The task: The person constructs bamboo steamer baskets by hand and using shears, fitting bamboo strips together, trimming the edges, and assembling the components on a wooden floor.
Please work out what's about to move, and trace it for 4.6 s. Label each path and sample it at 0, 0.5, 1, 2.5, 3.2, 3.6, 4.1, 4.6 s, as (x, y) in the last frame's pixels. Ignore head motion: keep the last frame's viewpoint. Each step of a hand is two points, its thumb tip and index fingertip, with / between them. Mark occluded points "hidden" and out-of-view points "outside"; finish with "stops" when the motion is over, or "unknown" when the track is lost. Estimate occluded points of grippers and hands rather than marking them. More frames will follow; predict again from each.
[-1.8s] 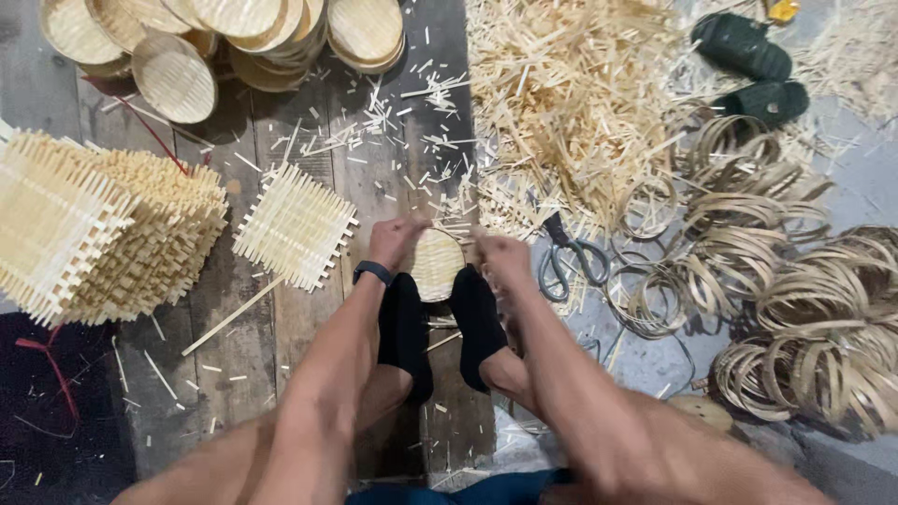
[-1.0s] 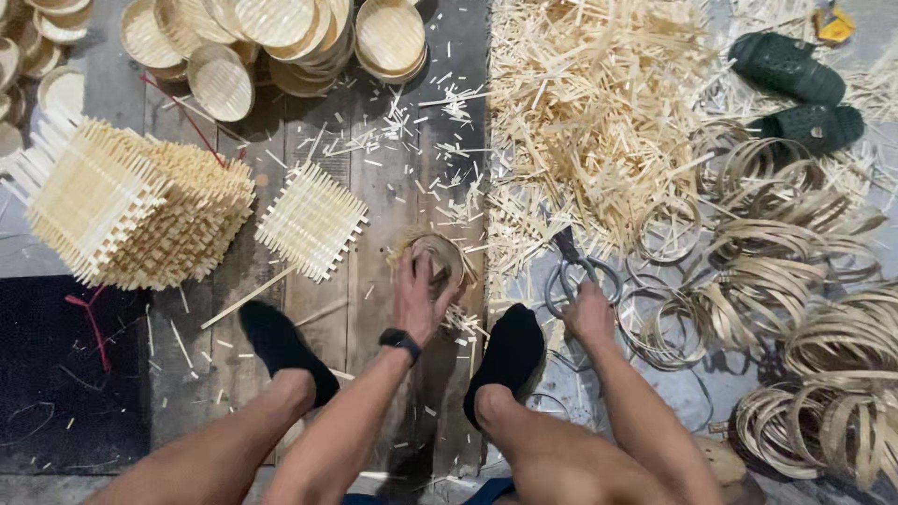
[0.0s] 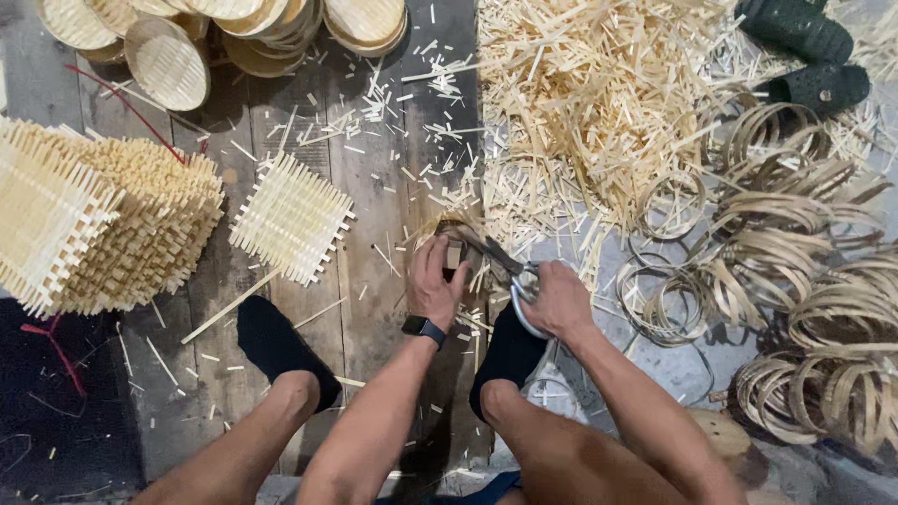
metal shears: (508, 267) (524, 258) (533, 263) (507, 258) (506, 253) (552, 234) (542, 238) (542, 238)
round woven bamboo basket: (449, 255) (449, 256) (448, 262) (443, 267) (447, 268) (448, 271) (462, 283) (448, 291)
round wooden mold with block handle: (450, 254) (451, 255) (448, 262) (446, 269) (447, 268) (447, 273) (457, 293) (445, 295)
left hand: (463, 265)/(441, 236) (456, 273)/(445, 239) (466, 275)/(452, 243) (448, 286)/(447, 249) (451, 287)/(463, 263) (446, 279)/(440, 251) (452, 257)/(454, 249) (431, 253)/(431, 253)
right hand: (522, 292)/(544, 275) (540, 269)/(554, 259) (542, 271)/(556, 256) (526, 270)/(542, 256) (529, 266)/(548, 249) (552, 260)/(571, 250) (488, 276)/(490, 268) (471, 269)/(474, 269)

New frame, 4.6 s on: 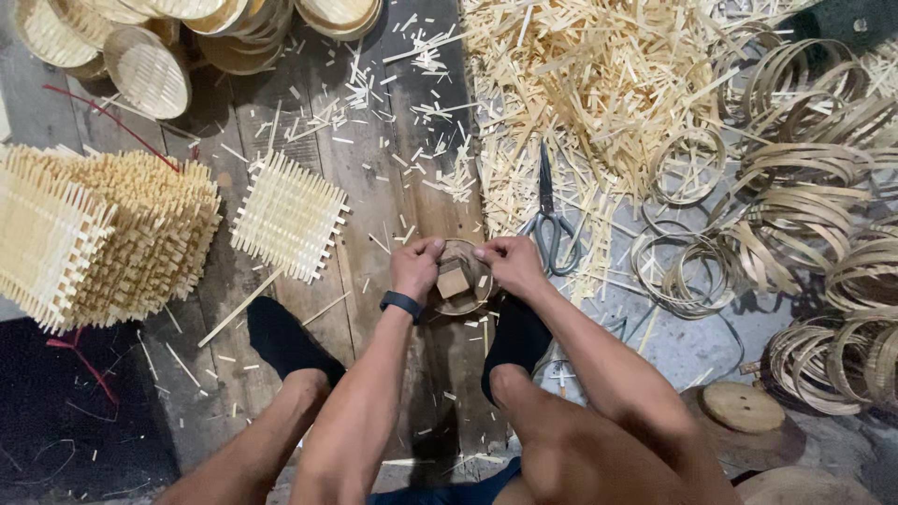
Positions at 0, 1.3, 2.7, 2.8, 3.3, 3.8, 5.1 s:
round woven bamboo basket: (457, 276) (467, 260) hidden hidden hidden hidden hidden
round wooden mold with block handle: (455, 281) (478, 257) (447, 246) (447, 246) hidden hidden hidden
square woven bamboo mat: (289, 217) (289, 217) (294, 202) (346, 200) (440, 248) (424, 253) (424, 263)
left hand: (438, 239)/(438, 239) (449, 235)/(455, 229) (346, 228)/(338, 214) (371, 246)/(370, 228) (411, 260)/(391, 243) (394, 266)/(378, 263) (395, 234)/(386, 217)
right hand: (479, 253)/(482, 252) (476, 264)/(480, 258) (491, 249)/(487, 259) (502, 241)/(491, 247) (477, 251)/(485, 254) (471, 244)/(480, 240) (680, 192)/(674, 186)

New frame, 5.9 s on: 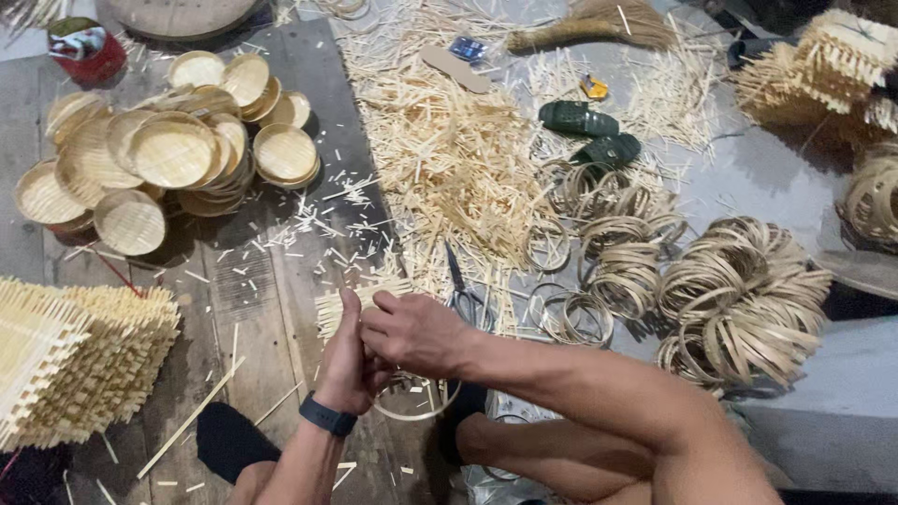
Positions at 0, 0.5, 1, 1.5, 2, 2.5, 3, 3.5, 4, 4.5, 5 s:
square woven bamboo mat: (358, 309) (358, 309) (358, 309) (358, 309) (358, 309) (358, 309) (358, 309) (358, 309) (374, 318) (376, 317) (362, 317)
bamboo strip ring: (414, 386) (324, 331) (384, 342) (382, 334) (385, 336) (378, 333) (380, 336) (380, 335) (389, 338) (391, 341) (376, 338)
left hand: (343, 293)/(367, 341) (301, 293)/(330, 306) (352, 302)/(351, 319) (338, 310)/(339, 315) (353, 338)/(345, 335) (347, 331)/(339, 328) (352, 334)/(342, 330) (353, 332)/(343, 327) (379, 297)/(382, 295) (383, 296)/(380, 302) (357, 309)/(333, 305)
right hand: (379, 353)/(379, 335) (373, 291)/(371, 283) (395, 281)/(396, 311) (403, 308)/(406, 311) (413, 324)/(418, 318) (406, 321)/(411, 314) (406, 321)/(412, 313) (405, 316)/(411, 313) (382, 367)/(386, 388) (400, 312)/(409, 318) (348, 303)/(363, 305)

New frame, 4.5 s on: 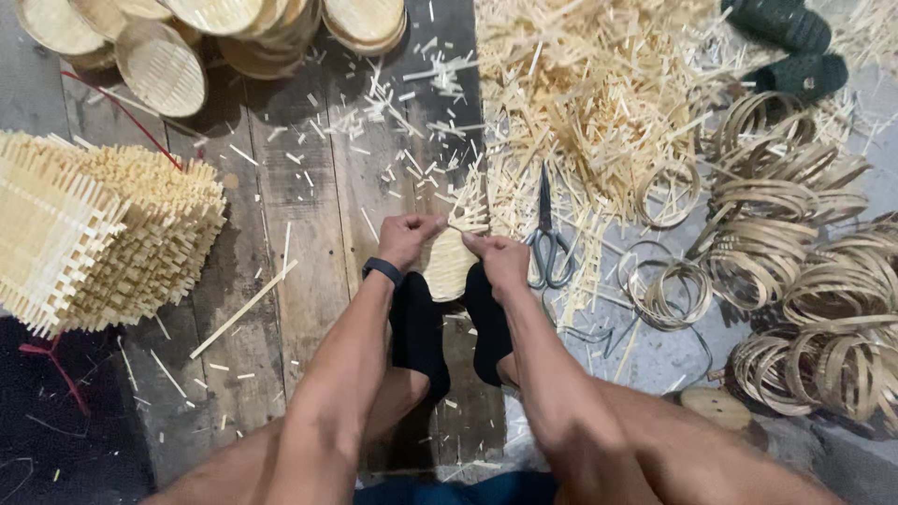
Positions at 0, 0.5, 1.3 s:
left hand: (450, 212)/(443, 215) (420, 223)/(393, 212) (445, 221)/(434, 197)
right hand: (464, 232)/(471, 239) (410, 214)/(425, 217) (600, 200)/(607, 194)

